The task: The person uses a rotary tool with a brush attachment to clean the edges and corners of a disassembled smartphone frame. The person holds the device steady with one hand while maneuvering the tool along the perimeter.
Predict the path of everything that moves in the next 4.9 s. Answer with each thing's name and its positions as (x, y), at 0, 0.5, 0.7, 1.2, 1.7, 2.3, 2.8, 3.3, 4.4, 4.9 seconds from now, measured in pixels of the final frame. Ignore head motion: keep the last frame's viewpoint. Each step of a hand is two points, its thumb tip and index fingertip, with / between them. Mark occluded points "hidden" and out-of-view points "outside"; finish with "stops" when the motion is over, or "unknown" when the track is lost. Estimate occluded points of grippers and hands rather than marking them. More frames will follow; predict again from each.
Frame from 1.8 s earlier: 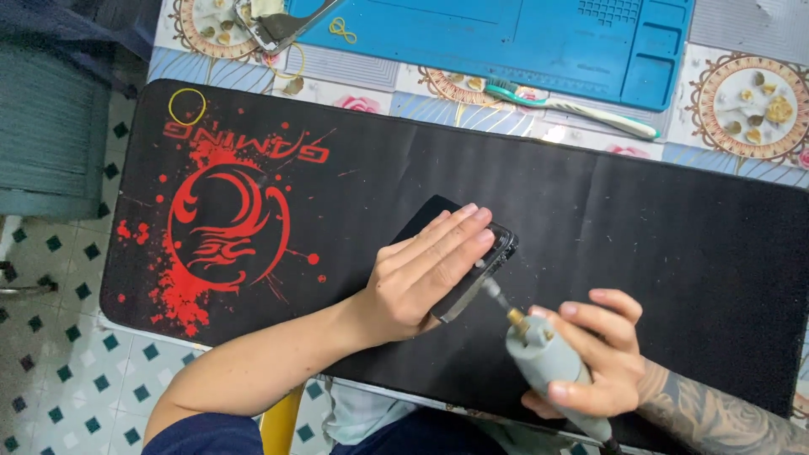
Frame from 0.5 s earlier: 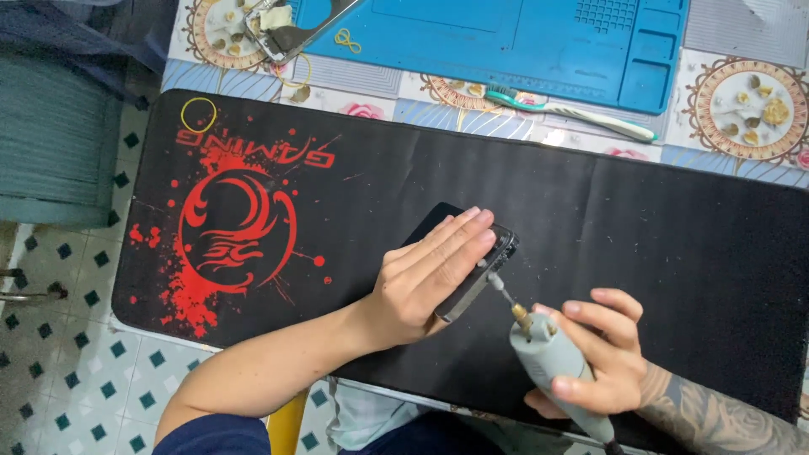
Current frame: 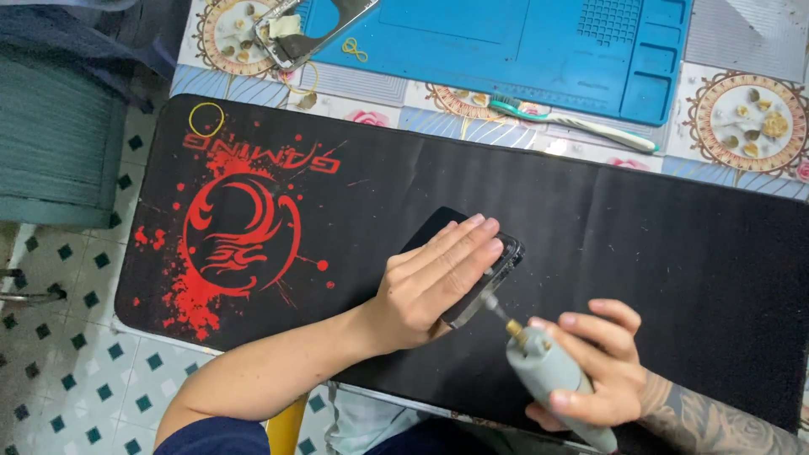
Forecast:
left hand: (472, 303)/(495, 249) (476, 311)/(494, 246) (463, 318)/(491, 247) (470, 310)/(494, 244) (470, 312)/(494, 246) (471, 307)/(492, 246) (466, 312)/(494, 246) (466, 322)/(494, 248) (459, 326)/(494, 248) (462, 311)/(491, 246)
right hand: (535, 421)/(553, 393) (529, 421)/(546, 400) stops

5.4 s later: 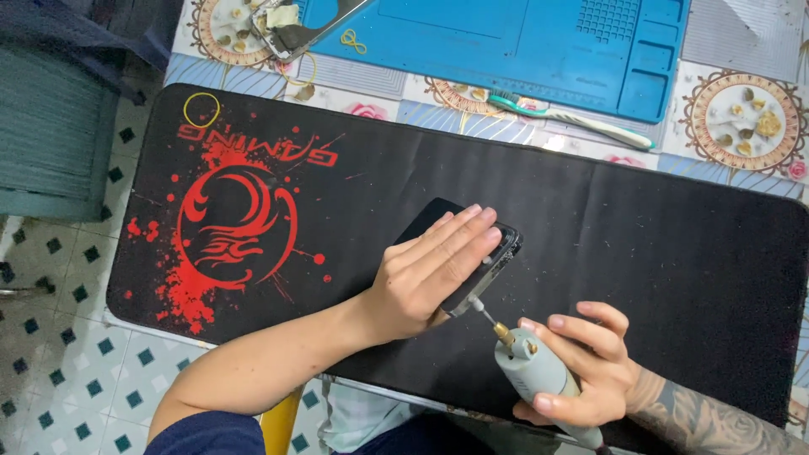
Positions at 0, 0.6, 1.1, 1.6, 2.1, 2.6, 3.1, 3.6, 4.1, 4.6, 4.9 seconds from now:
gray rotary tool with brush tip: (541, 374) (541, 377) (538, 380) (551, 402) (547, 372) stops
left hand: (471, 308)/(493, 236) (472, 315)/(497, 238) (455, 304)/(495, 239) (468, 311)/(493, 234) (469, 290)/(490, 231) (470, 292)/(490, 232) (468, 297)/(488, 231) (465, 302)/(488, 230) (464, 290)/(488, 231) (464, 286)/(488, 231) (467, 298)/(490, 231)
right hand: (522, 419)/(538, 394) (520, 418)/(537, 396) (524, 421)/(533, 398) (538, 433)/(558, 428) (526, 418)/(543, 387) (535, 423)/(548, 383) (530, 414)/(547, 385) stops

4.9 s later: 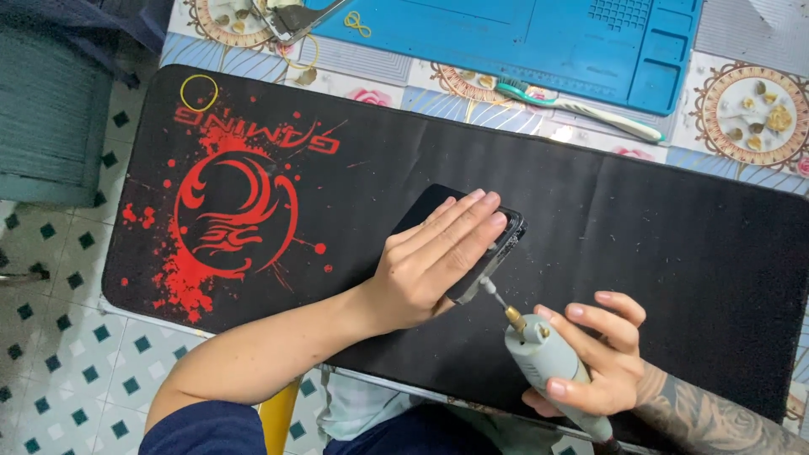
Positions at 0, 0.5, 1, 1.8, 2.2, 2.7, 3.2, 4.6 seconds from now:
black smartphone frame: (456, 241) (456, 244) (457, 243) (456, 243) (456, 243) (455, 244) (479, 248) (487, 263)
gray rotary tool with brush tip: (551, 363) (551, 362) (543, 373) (546, 368) (546, 367) (536, 377) (553, 362) (560, 379)
left hand: (474, 291)/(498, 222) (475, 293)/(499, 224) (463, 300)/(500, 226) (470, 302)/(500, 224) (472, 300)/(499, 226) (463, 298)/(497, 224) (488, 275)/(489, 185) (511, 294)/(512, 240)
right hand: (534, 409)/(552, 377) (536, 410)/(554, 377) (527, 414)/(541, 393) (526, 410)/(544, 384) (531, 411)/(543, 385) (525, 415)/(530, 397) (533, 402)/(547, 369) (540, 410)/(543, 341)

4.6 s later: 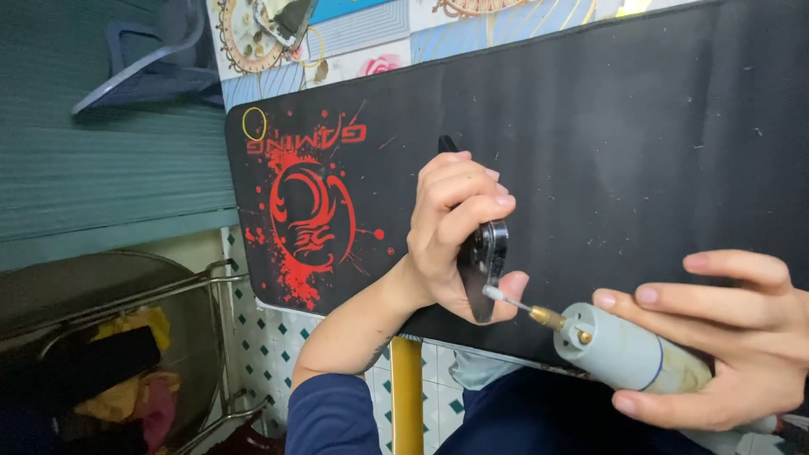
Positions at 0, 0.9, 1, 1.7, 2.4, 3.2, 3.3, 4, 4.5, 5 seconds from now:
black smartphone frame: (477, 243) (478, 242) (482, 241) (476, 243) (472, 244) (472, 244) (475, 243) (477, 245) (477, 245) (456, 242)
gray rotary tool with brush tip: (638, 359) (622, 379) (633, 366) (628, 371) (625, 375) (622, 374) (628, 366) (616, 379) stops
left hand: (520, 273)/(502, 208) (511, 272)/(505, 208) (513, 273)/(506, 208) (507, 274)/(502, 209) (502, 275)/(496, 209) (502, 272)/(498, 209) (504, 272)/(501, 208) (507, 270)/(504, 211) (507, 272)/(508, 208) (501, 274)/(475, 208)
right hand: (613, 395)/(607, 312) (614, 412)/(600, 411) (612, 407)/(605, 315) (612, 413)/(598, 390) (625, 414)/(598, 415) (616, 409)/(597, 411) (613, 411)/(597, 336) (615, 412)/(591, 414) (612, 415)/(592, 419) (623, 414)/(600, 416)

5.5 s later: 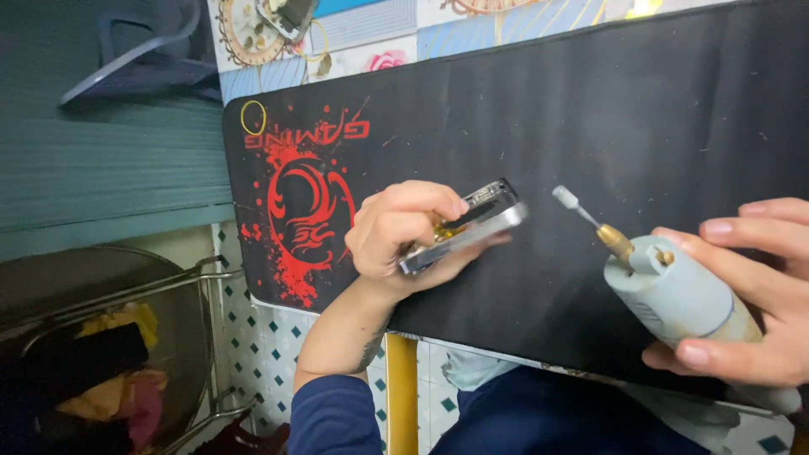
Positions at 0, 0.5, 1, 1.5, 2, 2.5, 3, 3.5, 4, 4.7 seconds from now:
black smartphone frame: (461, 227) (489, 210) (495, 211) (484, 206) (495, 209) (490, 211) stops
gray rotary tool with brush tip: (685, 303) (669, 334) (655, 330) (661, 337) (681, 347) (650, 346) (654, 335) (637, 330) (664, 326) (660, 326)
left hand: (500, 241)/(429, 238) (508, 207)/(506, 207) (510, 254)/(515, 205) (490, 238)/(501, 219) (516, 223)/(518, 214) (510, 215)/(515, 218) (509, 219)/(513, 218) (503, 216)/(506, 215) stops
right hand: (643, 361)/(680, 343) (643, 373)/(659, 366) (638, 378)/(638, 368) (644, 384)/(642, 292) (667, 420)/(644, 288) (630, 391)/(628, 328) (639, 377)/(632, 372) (622, 371)/(616, 356) (641, 373)/(643, 370) (641, 368)/(643, 369)

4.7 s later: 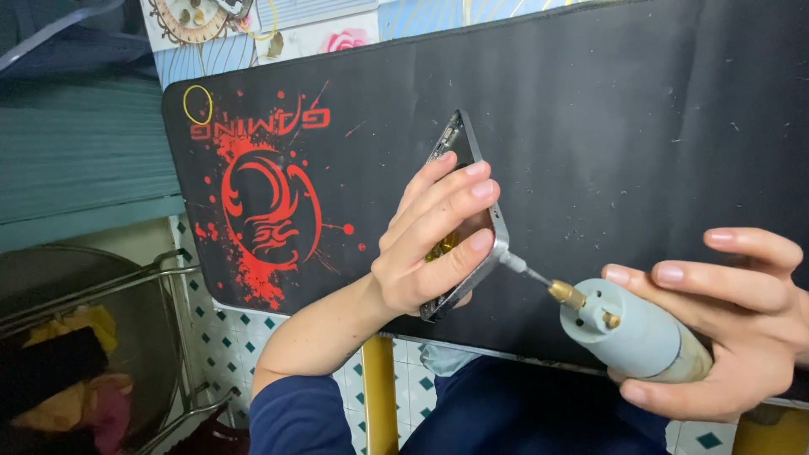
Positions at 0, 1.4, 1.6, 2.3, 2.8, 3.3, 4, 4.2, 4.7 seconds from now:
gray rotary tool with brush tip: (640, 336) (620, 343) (615, 346) (612, 348) (614, 346) (598, 319) (638, 320) (625, 341) (632, 334)
right hand: (619, 377)/(624, 384) (602, 385)/(600, 322) (600, 388)/(590, 347) (599, 389)/(584, 371) (599, 394)/(589, 357) (578, 352)/(564, 340) (622, 365)/(616, 364) (609, 388)/(599, 370) (611, 380)/(605, 379)

